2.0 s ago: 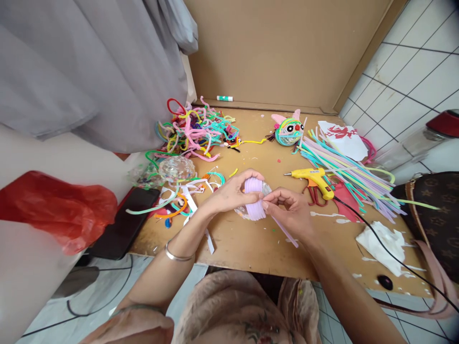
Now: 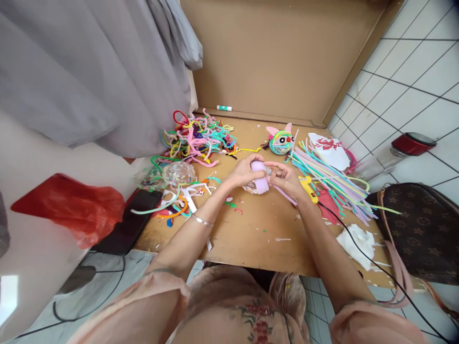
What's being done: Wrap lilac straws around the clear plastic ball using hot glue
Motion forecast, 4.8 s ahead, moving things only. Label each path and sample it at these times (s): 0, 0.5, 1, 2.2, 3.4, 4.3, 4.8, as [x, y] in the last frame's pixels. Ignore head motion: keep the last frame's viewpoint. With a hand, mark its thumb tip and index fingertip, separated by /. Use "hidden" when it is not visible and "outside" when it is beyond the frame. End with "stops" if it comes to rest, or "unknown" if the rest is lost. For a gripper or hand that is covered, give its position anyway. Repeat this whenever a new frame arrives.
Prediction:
left hand: [263, 174]/[264, 162] [263, 178]/[263, 166] [263, 179]/[263, 166] [264, 180]/[265, 166] stops

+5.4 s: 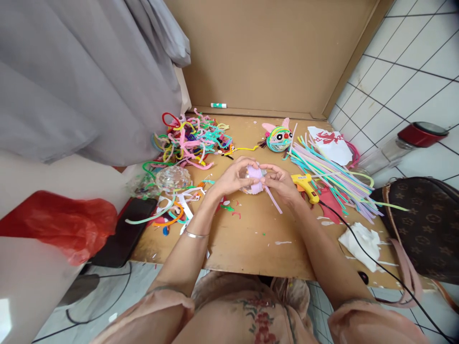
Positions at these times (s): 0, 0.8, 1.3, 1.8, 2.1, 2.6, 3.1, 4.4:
left hand: [260, 182]/[258, 171] [257, 197]/[264, 175] [257, 191]/[261, 170] [252, 192]/[258, 173] [252, 186]/[258, 170] [258, 195]/[260, 169] [257, 195]/[259, 170] [257, 188]/[260, 171]
right hand: [259, 179]/[258, 169] [261, 180]/[260, 169] [259, 176]/[256, 165] [269, 172]/[271, 162] [254, 184]/[254, 164] [253, 180]/[250, 167] [256, 178]/[253, 168] [257, 177]/[254, 170]

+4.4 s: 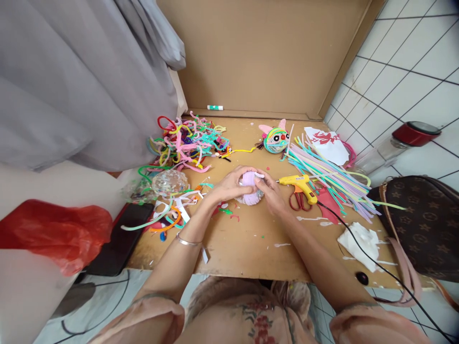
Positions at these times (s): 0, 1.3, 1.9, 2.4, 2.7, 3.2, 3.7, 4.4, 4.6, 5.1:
yellow hot glue gun: [298, 184] [298, 184] [295, 175] [284, 168] stops
right hand: [255, 179]/[251, 171] [263, 176]/[267, 166] [294, 181]/[305, 179] [285, 177]/[292, 171] [285, 177]/[291, 171] stops

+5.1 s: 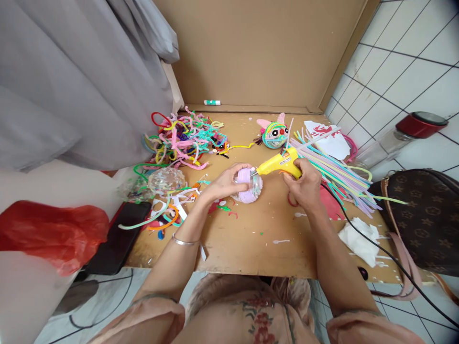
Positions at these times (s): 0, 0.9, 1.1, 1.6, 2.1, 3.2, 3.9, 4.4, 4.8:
yellow hot glue gun: [281, 163] [296, 163] [291, 170] [293, 174] stops
left hand: [250, 187]/[252, 169] [251, 187]/[253, 169] [250, 187]/[253, 169] [250, 187]/[251, 169] [248, 187]/[250, 169] [249, 186]/[250, 170] [244, 177]/[248, 170] [244, 179]/[249, 170] [247, 180]/[249, 171]
right hand: [286, 173]/[290, 170] [290, 168]/[301, 172] [289, 173]/[297, 174] [276, 166]/[268, 152] [251, 191]/[251, 184] [257, 196]/[249, 187] stops

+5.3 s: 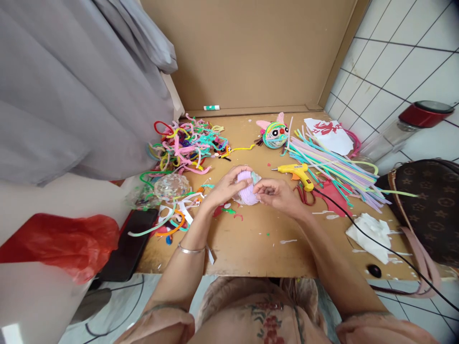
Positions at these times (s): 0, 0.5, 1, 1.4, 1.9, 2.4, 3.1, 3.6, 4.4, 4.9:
left hand: [250, 180]/[251, 172] [251, 181]/[252, 172] [250, 181]/[251, 172] [252, 185]/[251, 172] [253, 190]/[252, 172] stops
right hand: [258, 198]/[255, 196] [257, 196]/[254, 199] [256, 195]/[251, 195] [256, 195]/[252, 197] [256, 198]/[258, 195] [254, 199]/[250, 174] [250, 201]/[247, 181] [248, 202]/[245, 182] [246, 204]/[248, 171] [247, 205]/[246, 178]

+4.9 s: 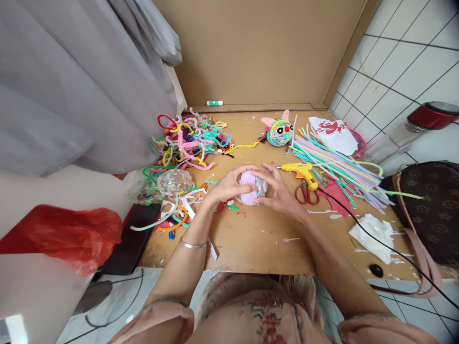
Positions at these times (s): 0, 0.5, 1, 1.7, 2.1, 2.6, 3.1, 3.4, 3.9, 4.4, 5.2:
left hand: [255, 188]/[257, 170] [256, 188]/[257, 170] [257, 189]/[258, 170] [255, 182]/[253, 167] [256, 181]/[254, 168] [256, 176]/[258, 174] [256, 175]/[258, 174] [257, 177]/[259, 175] [254, 180]/[260, 175] [255, 180]/[261, 173] [258, 186]/[261, 173]
right hand: [251, 202]/[250, 175] [252, 201]/[250, 174] [251, 203]/[250, 174] [251, 198]/[253, 170] [251, 196]/[255, 165] [253, 191]/[261, 171] [265, 189]/[261, 179] [263, 188]/[256, 188] [262, 187]/[253, 185] [267, 184]/[261, 184] [267, 183]/[261, 183]

